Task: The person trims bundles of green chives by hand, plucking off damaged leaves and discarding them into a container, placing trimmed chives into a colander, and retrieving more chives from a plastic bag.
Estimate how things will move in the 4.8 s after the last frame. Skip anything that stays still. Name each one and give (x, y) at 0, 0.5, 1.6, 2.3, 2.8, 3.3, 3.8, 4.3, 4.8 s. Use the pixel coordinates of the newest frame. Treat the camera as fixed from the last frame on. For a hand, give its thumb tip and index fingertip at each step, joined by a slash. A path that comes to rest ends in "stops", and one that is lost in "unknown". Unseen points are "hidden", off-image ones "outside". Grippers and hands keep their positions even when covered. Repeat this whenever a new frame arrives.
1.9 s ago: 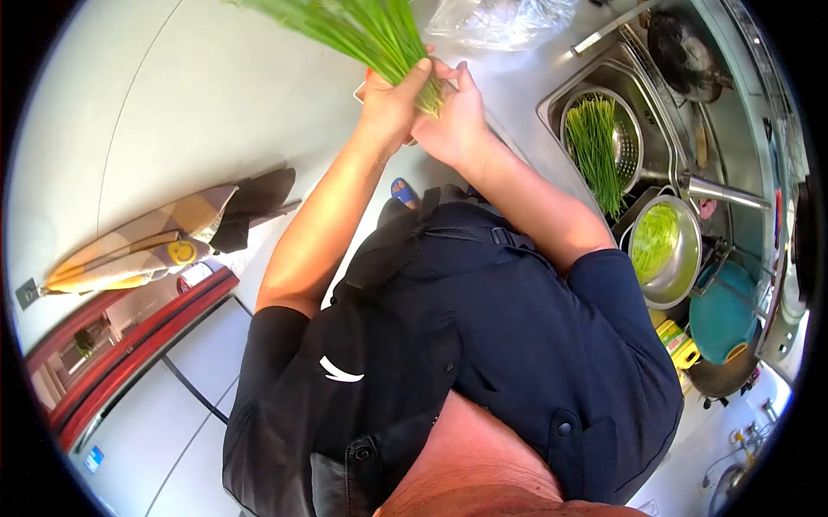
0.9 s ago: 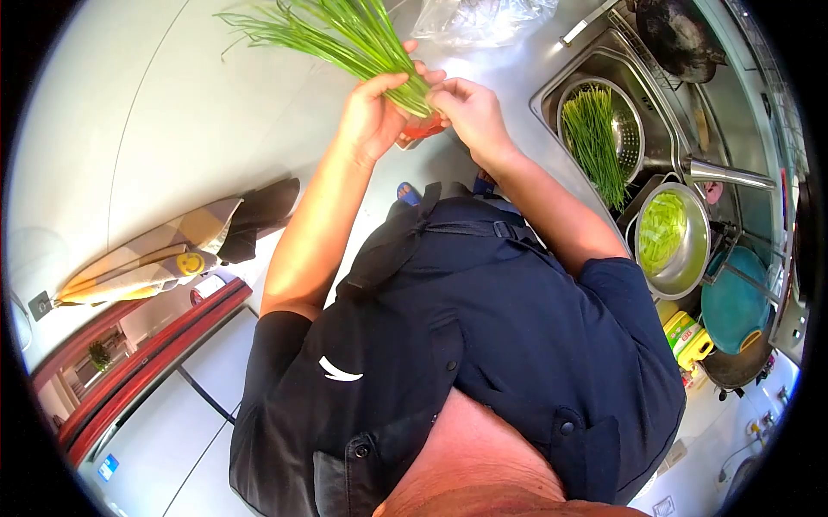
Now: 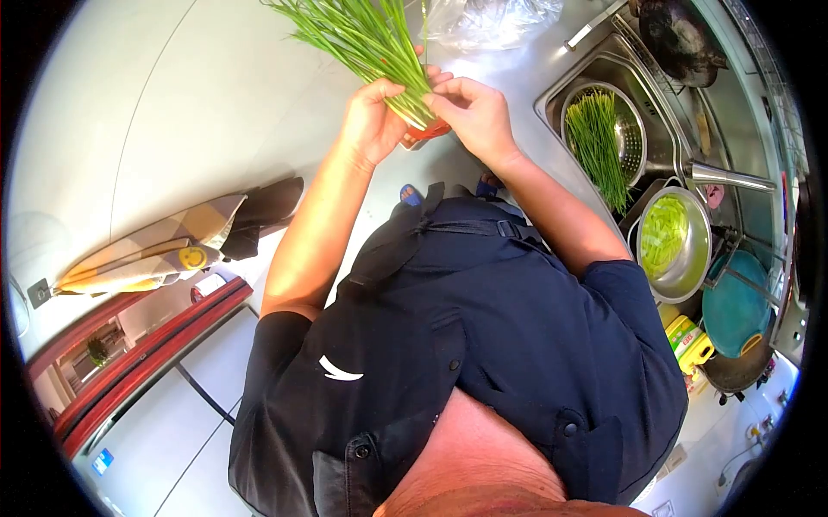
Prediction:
bunch of green chives: (373, 49) (375, 46) (392, 49) (366, 38) (353, 32) (354, 35) (331, 42) (307, 56) (316, 62)
left hand: (399, 83)/(422, 51) (401, 85)/(422, 49) (401, 108)/(418, 97) (384, 82)/(400, 90) (374, 79)/(379, 100) (377, 86)/(374, 102) (353, 91)/(352, 107) (319, 100)/(328, 120) (328, 109)/(332, 131)
right hand: (431, 99)/(435, 94) (430, 98)/(432, 95) (416, 57)/(417, 54) (428, 62)/(423, 59) (461, 58)/(456, 50) (470, 16)/(472, 7) (476, 5)/(475, 4) (427, 90)/(424, 84) (409, 30)/(393, 28)

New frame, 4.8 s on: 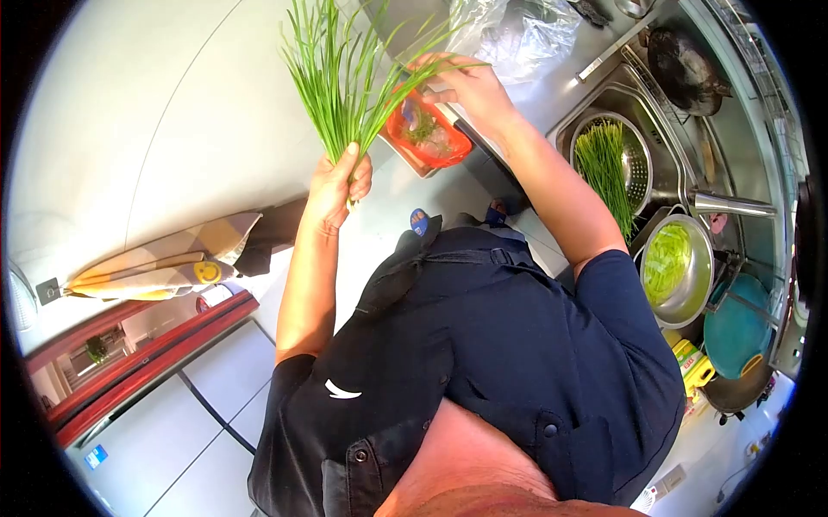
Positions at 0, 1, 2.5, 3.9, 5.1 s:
bunch of green chives: (342, 93) (339, 102) (337, 102) (298, 114) (289, 154)
left hand: (353, 141)/(355, 162) (353, 151)/(358, 158) (356, 146)/(358, 160) (338, 148)/(341, 156) (322, 212)/(327, 209)
right hand: (432, 68)/(417, 64) (420, 93)/(422, 85) (401, 126)/(403, 133) (401, 143)/(403, 151) (412, 132)/(414, 128)

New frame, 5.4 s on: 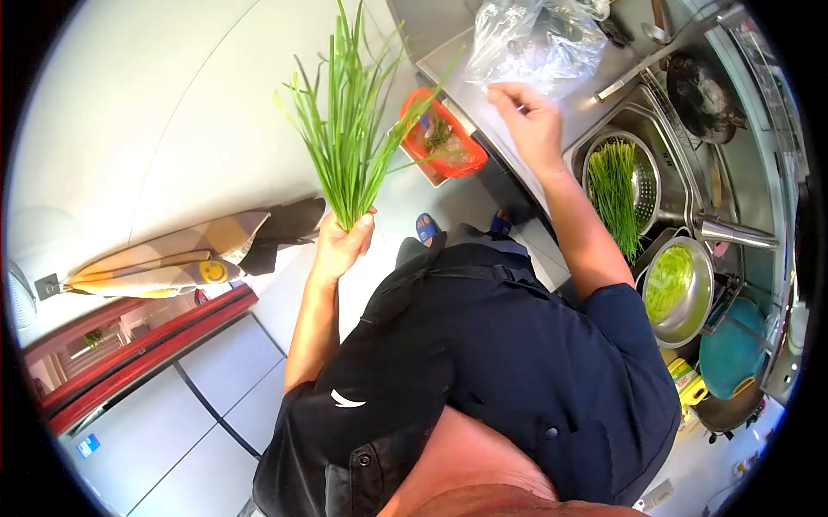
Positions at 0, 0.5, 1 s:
bunch of green chives: (347, 145) (406, 139) (416, 143)
left hand: (368, 214)/(372, 213) (409, 215)/(408, 215) (410, 221)/(408, 222)
right hand: (490, 97)/(488, 90) (508, 94)/(504, 82) (513, 83)/(507, 72)

